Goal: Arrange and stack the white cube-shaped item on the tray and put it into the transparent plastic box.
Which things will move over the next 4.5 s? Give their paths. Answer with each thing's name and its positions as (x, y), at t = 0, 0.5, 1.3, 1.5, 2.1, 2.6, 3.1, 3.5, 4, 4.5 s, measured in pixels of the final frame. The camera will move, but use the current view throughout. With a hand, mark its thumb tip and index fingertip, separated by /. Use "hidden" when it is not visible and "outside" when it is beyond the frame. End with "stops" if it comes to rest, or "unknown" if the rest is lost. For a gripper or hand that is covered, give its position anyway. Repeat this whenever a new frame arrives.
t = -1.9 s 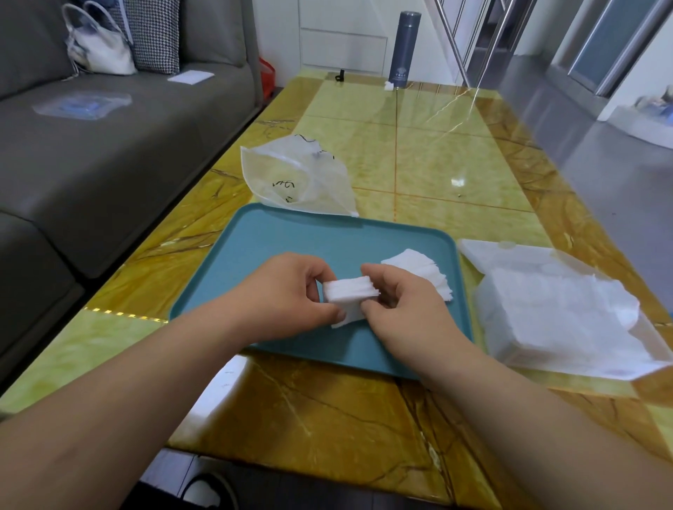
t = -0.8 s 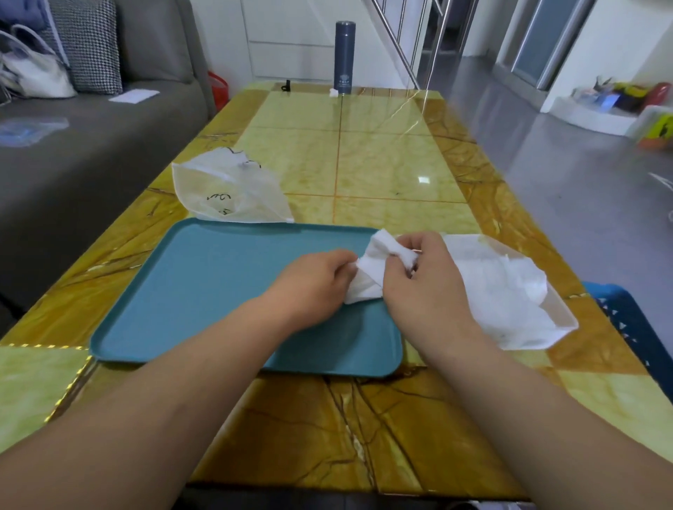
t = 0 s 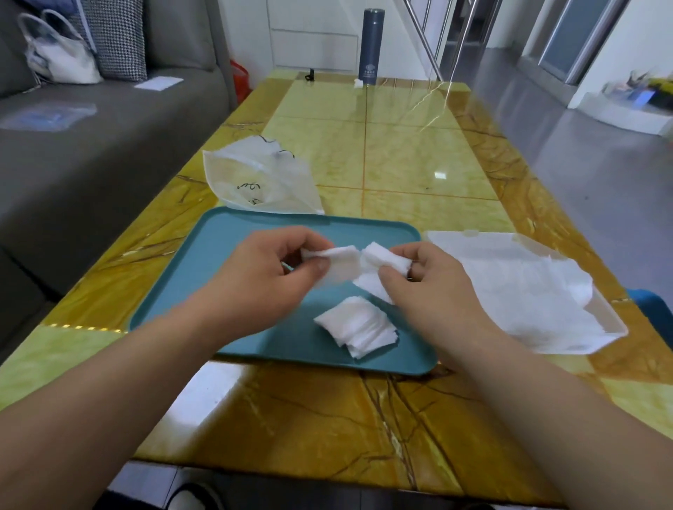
stack of white cotton pads: (382, 268) (356, 280) (364, 267) (371, 262) (387, 270) (390, 270) (384, 264) (357, 280) (292, 287) (290, 288)
left hand: (321, 261)/(332, 257) (343, 286)/(340, 269) (350, 278)/(354, 268) (354, 282)/(353, 245) (334, 305)/(338, 305) (318, 276)/(326, 282) (333, 283)/(341, 281) (339, 284)/(338, 274) (281, 288)/(281, 274) (284, 297)/(272, 278)
right hand: (385, 267)/(386, 254) (372, 280)/(352, 259) (367, 282)/(353, 247) (366, 270)/(365, 243) (387, 274)/(390, 255) (389, 271)/(391, 252) (377, 275)/(385, 256) (376, 292)/(355, 268) (318, 301)/(289, 279) (327, 301)/(332, 268)

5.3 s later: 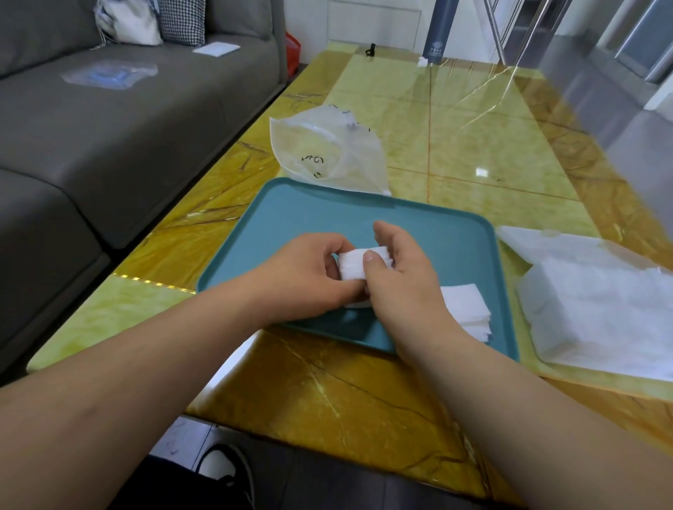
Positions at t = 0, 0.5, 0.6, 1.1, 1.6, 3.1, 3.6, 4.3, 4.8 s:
stack of white cotton pads: (362, 265) (371, 253) (385, 250) (505, 240) (501, 246) (451, 262) (385, 273) (456, 251) (484, 257)
loose pile of white cotton pads: (467, 311) (467, 311) (467, 311) (467, 311) (486, 317) (463, 321) (463, 321) (463, 321) (454, 310)
left hand: (368, 281)/(359, 268) (377, 270)/(368, 257) (384, 269)/(376, 254) (465, 285)/(458, 273) (457, 300)/(457, 299) (436, 268)/(428, 256) (386, 300)/(385, 269) (408, 271)/(400, 242) (449, 316)/(442, 292)
right hand: (373, 252)/(376, 218) (376, 280)/(378, 221) (387, 275)/(396, 225) (508, 237)/(504, 243) (511, 241)/(506, 250) (453, 265)/(441, 252) (394, 297)/(385, 266) (458, 265)/(466, 233) (492, 268)/(501, 240)

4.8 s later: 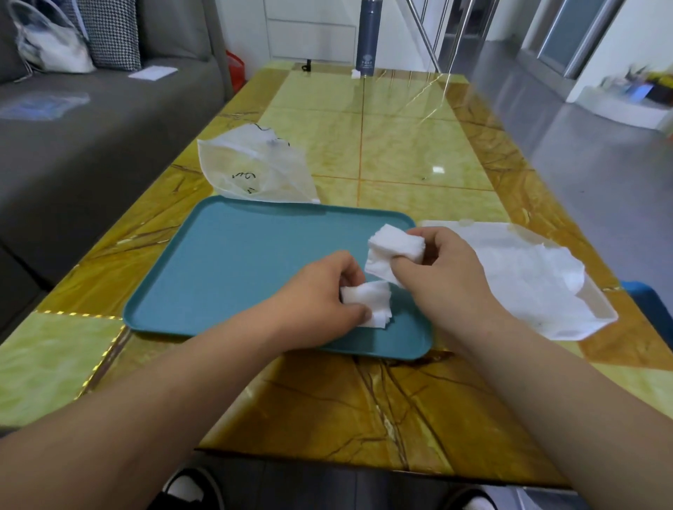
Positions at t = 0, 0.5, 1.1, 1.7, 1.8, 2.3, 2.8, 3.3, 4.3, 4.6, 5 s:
stack of white cotton pads: (392, 251) (372, 267) (392, 248) (375, 268) (375, 269) (361, 260) (368, 255) (370, 258) (393, 253) (387, 263) (385, 265)
loose pile of white cotton pads: (368, 303) (347, 271) (352, 293) (354, 309) (352, 307) (343, 304) (343, 304) (343, 304) (342, 304) (339, 306) (332, 281)
left hand: (369, 309)/(361, 287) (344, 282)/(346, 255) (349, 297)/(349, 271) (354, 309)/(343, 310) (347, 303)/(340, 307) (335, 239)/(335, 239) (360, 269)/(362, 264) (361, 297)/(372, 276) (340, 293)/(337, 271) (336, 301)/(334, 290) (323, 270)/(319, 270)
right hand: (400, 260)/(405, 234) (368, 278)/(369, 255) (395, 246)/(401, 227) (378, 264)/(381, 250) (379, 265)/(382, 252) (365, 255)/(373, 241) (371, 261)/(368, 245) (369, 241)/(372, 240) (392, 253)/(402, 226) (387, 263)/(394, 237) (383, 265)/(392, 241)

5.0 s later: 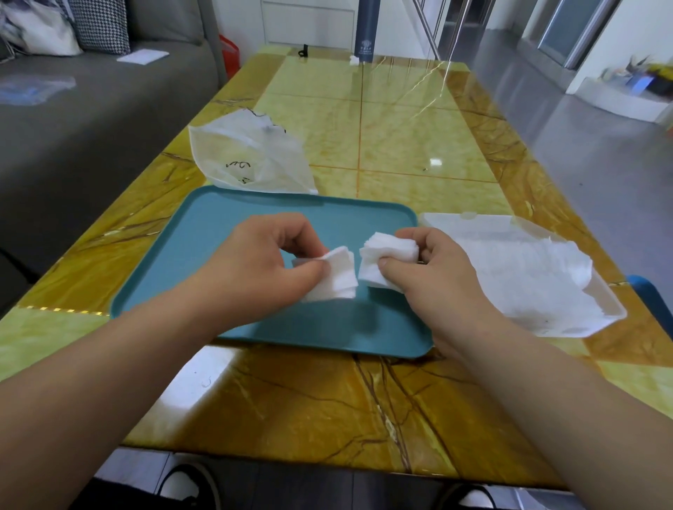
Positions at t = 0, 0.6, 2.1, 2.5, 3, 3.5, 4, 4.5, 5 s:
stack of white cotton pads: (386, 259) (378, 259) (347, 265) (345, 265) (347, 255) (344, 266) (343, 257) (364, 274) (365, 262)
loose pile of white cotton pads: (331, 276) (323, 287) (310, 302) (310, 302) (310, 302) (310, 302) (310, 302) (311, 295) (313, 288)
left hand: (321, 264)/(318, 264) (312, 280)/(312, 277) (329, 248)/(327, 242) (332, 247)/(327, 242) (333, 243)/(328, 239) (334, 264)/(330, 252) (342, 260)/(316, 238) (355, 295)/(350, 275) (321, 301)/(305, 289)
right hand: (385, 259)/(394, 233) (375, 259)/(385, 235) (358, 280)/(350, 253) (352, 274)/(342, 252) (354, 286)/(352, 241) (356, 295)/(359, 247) (348, 290)/(352, 240) (373, 304)/(359, 243) (372, 277)/(373, 242)

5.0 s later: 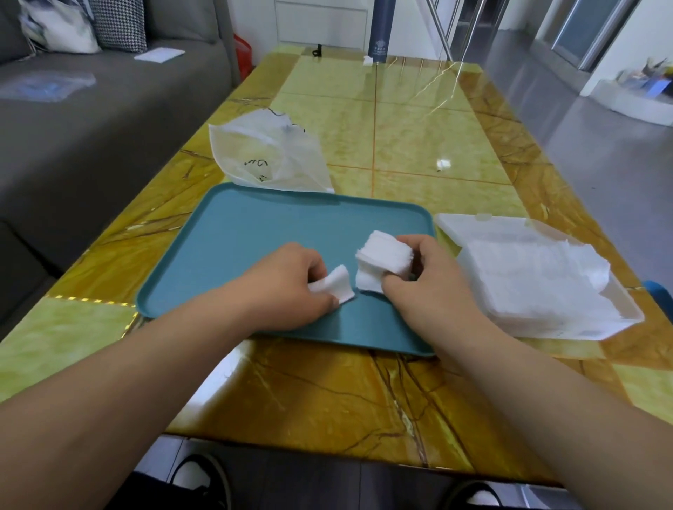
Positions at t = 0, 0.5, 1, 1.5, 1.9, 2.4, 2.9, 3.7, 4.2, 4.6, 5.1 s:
stack of white cotton pads: (383, 261) (369, 259) (364, 263) (359, 279) (360, 272) (441, 244) outside (645, 282) (622, 277) (604, 270) (611, 273)
loose pile of white cotton pads: (333, 285) (360, 279) (357, 277) hidden hidden hidden hidden hidden hidden hidden hidden
left hand: (338, 298)/(323, 286) (354, 276)/(363, 273) (352, 275)/(339, 267) (359, 308)/(356, 263) (365, 300)/(353, 273) (437, 266)/(436, 245) (658, 281)/(650, 267) (588, 327)/(575, 319) (576, 325)/(580, 299) (583, 278)/(579, 288) (575, 297)/(569, 302)
right hand: (389, 276)/(391, 242) (371, 284)/(372, 249) (369, 282)/(372, 248) (381, 304)/(358, 262) (376, 300)/(369, 224) (450, 269)/(445, 226) outside (642, 273)/(639, 280) (616, 275)/(628, 274) (597, 273)/(612, 257) (598, 275)/(614, 268)

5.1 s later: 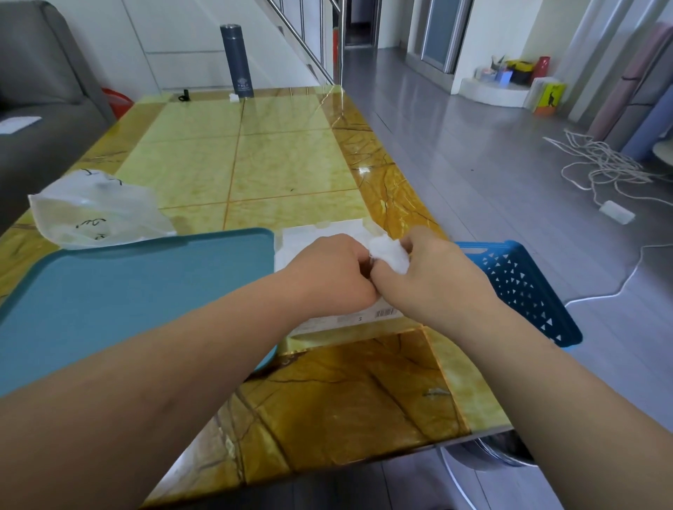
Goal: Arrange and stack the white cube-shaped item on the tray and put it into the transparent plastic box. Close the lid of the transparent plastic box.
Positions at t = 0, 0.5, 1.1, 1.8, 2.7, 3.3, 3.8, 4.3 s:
transparent plastic box with hinged lid: (336, 279) (336, 279) (336, 279) (336, 279) (329, 247) (340, 276) (345, 270) (338, 270)
left hand: (369, 282)/(355, 289) (371, 279)/(364, 293) (381, 291)/(363, 310) (301, 248)/(309, 233) (277, 252)/(279, 219) (312, 293)/(308, 247) (324, 292)/(318, 247) (316, 294)/(317, 250)
right hand: (375, 260)/(397, 249) (376, 261)/(403, 267) (376, 266)/(402, 266) (362, 251)/(369, 243) (360, 246)/(360, 210) (352, 282)/(370, 236) (361, 290)/(371, 248) (356, 297)/(366, 252)

